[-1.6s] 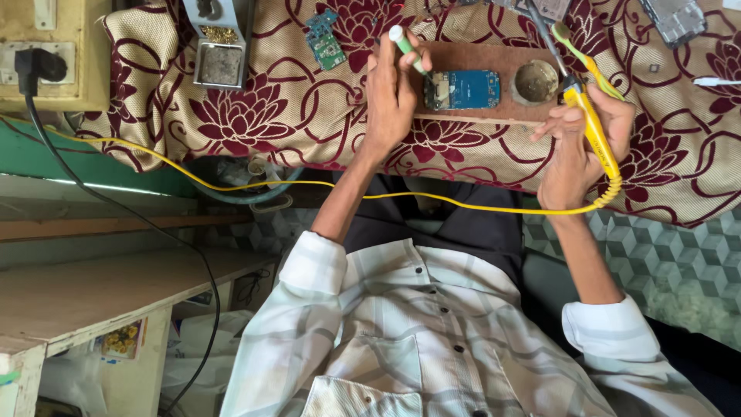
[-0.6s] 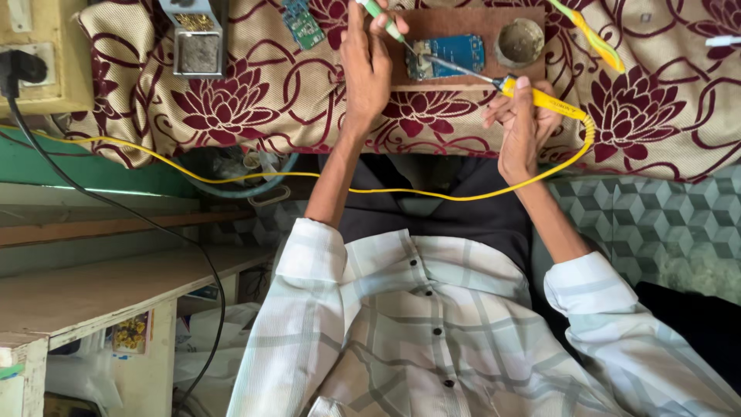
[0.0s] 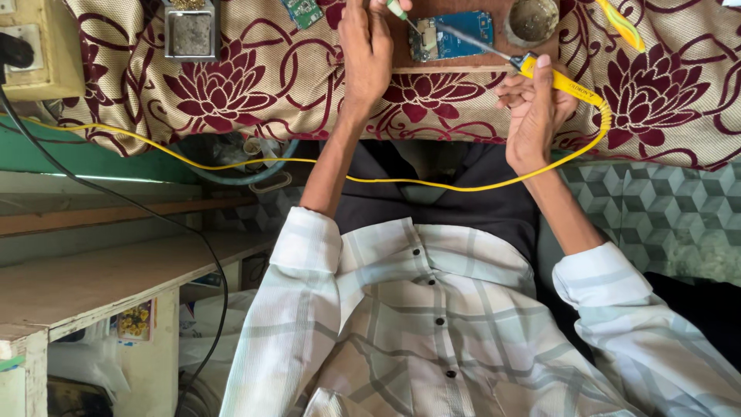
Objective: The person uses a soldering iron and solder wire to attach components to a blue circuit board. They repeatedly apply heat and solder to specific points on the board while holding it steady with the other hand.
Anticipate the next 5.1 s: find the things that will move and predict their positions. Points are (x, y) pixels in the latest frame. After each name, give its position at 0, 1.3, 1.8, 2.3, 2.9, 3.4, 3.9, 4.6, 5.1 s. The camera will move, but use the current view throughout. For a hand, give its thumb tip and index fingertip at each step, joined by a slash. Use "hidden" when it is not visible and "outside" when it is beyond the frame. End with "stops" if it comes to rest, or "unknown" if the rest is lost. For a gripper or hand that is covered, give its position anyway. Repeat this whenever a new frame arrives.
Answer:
yellow soldering iron: (538, 71) (542, 54) (540, 57) (542, 64) (540, 62) (543, 60) (544, 58) (541, 47) (529, 30)
right hand: (546, 63)/(530, 67) (558, 44)/(537, 48) (556, 45)/(537, 56) (558, 55)/(540, 54) (556, 50)/(541, 53) (559, 47)/(545, 52) (560, 45)/(544, 53) (547, 30)/(543, 45) (517, 13)/(525, 26)

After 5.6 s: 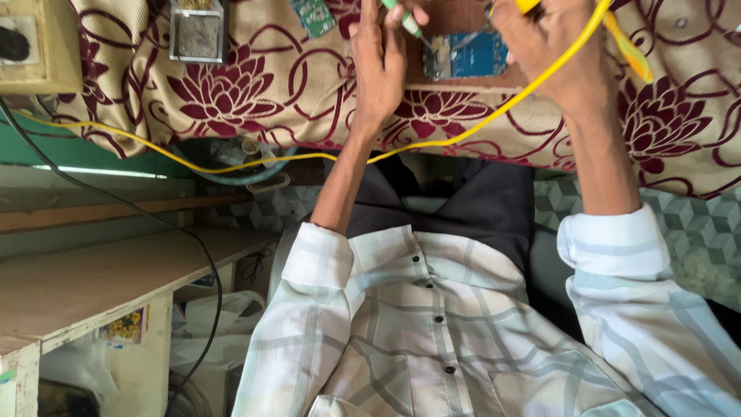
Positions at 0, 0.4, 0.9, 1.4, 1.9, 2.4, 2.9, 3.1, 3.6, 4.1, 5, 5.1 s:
yellow soldering iron: (527, 5) (522, 14) (546, 39) (552, 50) (576, 19) (579, 55) (550, 67) (546, 67) (540, 56) (546, 10) outside outside
green screwdriver with white cap: (406, 20) (392, 3) (379, 8) (390, 11) (395, 16) (396, 15) (397, 15) (401, 18) (397, 16) (387, 10) (400, 18) (394, 10)
left hand: (392, 15)/outside outside outside (372, 4)/outside (385, 12)/outside (385, 19)/(391, 1) (390, 19)/(398, 10) (394, 15)/(400, 8) (389, 26)/(394, 7) (379, 11)/outside (393, 27)/(399, 14) (390, 12)/(394, 7)
right hand: (510, 14)/(507, 18) (497, 17)/(521, 36) (525, 20)/(549, 43) (533, 26)/(549, 47) (575, 19)/(575, 8) (604, 56)/(581, 45) (560, 53)/(551, 57) (552, 52)/(543, 58) (532, 36)/(536, 53) (529, 0)/(551, 3) outside/(523, 18) outside/(524, 15)

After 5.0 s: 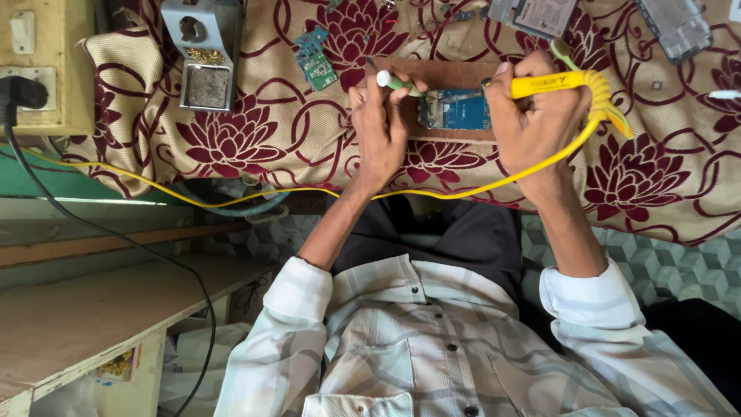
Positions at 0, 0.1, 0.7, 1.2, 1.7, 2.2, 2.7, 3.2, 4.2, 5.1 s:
yellow soldering iron: (523, 87) (528, 82) (519, 85) (517, 83) (521, 80) (516, 90) (522, 96) (528, 169) (524, 158) (553, 167)
green screwdriver with white cap: (401, 86) (395, 81) (384, 80) (385, 79) (384, 78) (392, 83) (387, 83) (392, 84) (397, 89) (407, 91)
left hand: (394, 93)/(400, 83) (391, 82)/(395, 78) (375, 79)/(379, 67) (378, 78)/(380, 66) (376, 79)/(379, 65) (385, 87)/(392, 77) (383, 83)/(387, 70) (385, 87)/(384, 70) (390, 91)/(396, 84) (396, 99)/(409, 89)
right hand: (499, 68)/(514, 101) (502, 68)/(515, 101) (494, 69)/(510, 101) (495, 66)/(512, 102) (500, 65)/(515, 100) (495, 72)/(511, 104) (506, 80)/(513, 106) (532, 165)/(529, 152) (531, 153)/(519, 142) (555, 174)/(552, 155)

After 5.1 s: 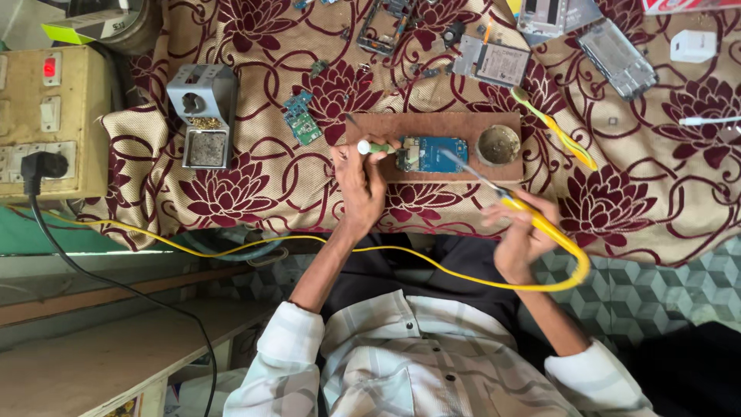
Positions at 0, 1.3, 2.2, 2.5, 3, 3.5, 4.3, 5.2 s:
yellow soldering iron: (521, 207) (553, 186) (517, 183) (515, 179) (515, 175) (516, 180) (511, 188) (488, 163)
right hand: (523, 214)/(520, 196) (551, 189)/(564, 175) (527, 177)/(515, 172) (524, 174)/(511, 171) (522, 169)/(509, 175) (522, 171)/(513, 179) (511, 177)/(510, 184) (473, 148)/(486, 173)

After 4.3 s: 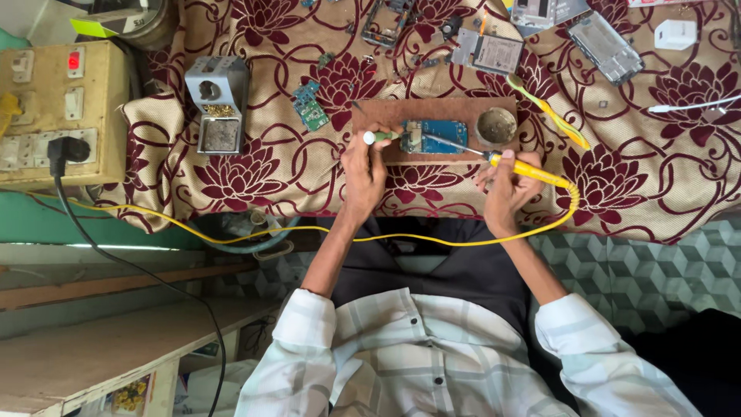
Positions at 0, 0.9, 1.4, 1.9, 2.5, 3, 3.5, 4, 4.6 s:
yellow soldering iron: (507, 163) (484, 130) (484, 121) (485, 118) (500, 147) (496, 170) (496, 184) (507, 182) (553, 170)
right hand: (507, 153)/(506, 161) (469, 116)/(482, 139) (464, 106)/(474, 129) (466, 103)/(479, 127) (489, 134)/(492, 144) (488, 154)/(494, 164) (490, 163)/(496, 179) (506, 171)/(511, 177) (568, 158)/(561, 170)

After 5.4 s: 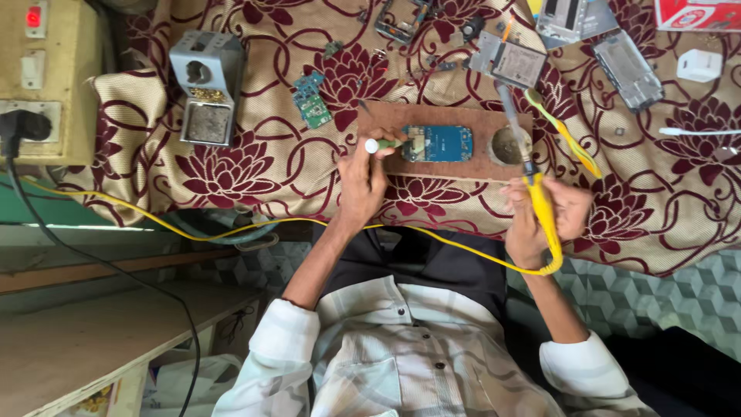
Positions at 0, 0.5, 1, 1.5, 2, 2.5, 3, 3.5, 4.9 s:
yellow soldering iron: (536, 191) (526, 181) (516, 176) (513, 178) (523, 177) (520, 179) (523, 178) (521, 182) (532, 150)
right hand: (530, 186)/(551, 182) (529, 177)/(526, 168) (519, 177)/(511, 162) (513, 173)/(509, 168) (527, 173)/(520, 171) (526, 172)/(518, 173) (526, 172)/(520, 176) (523, 174)/(522, 181) (537, 129)/(533, 146)

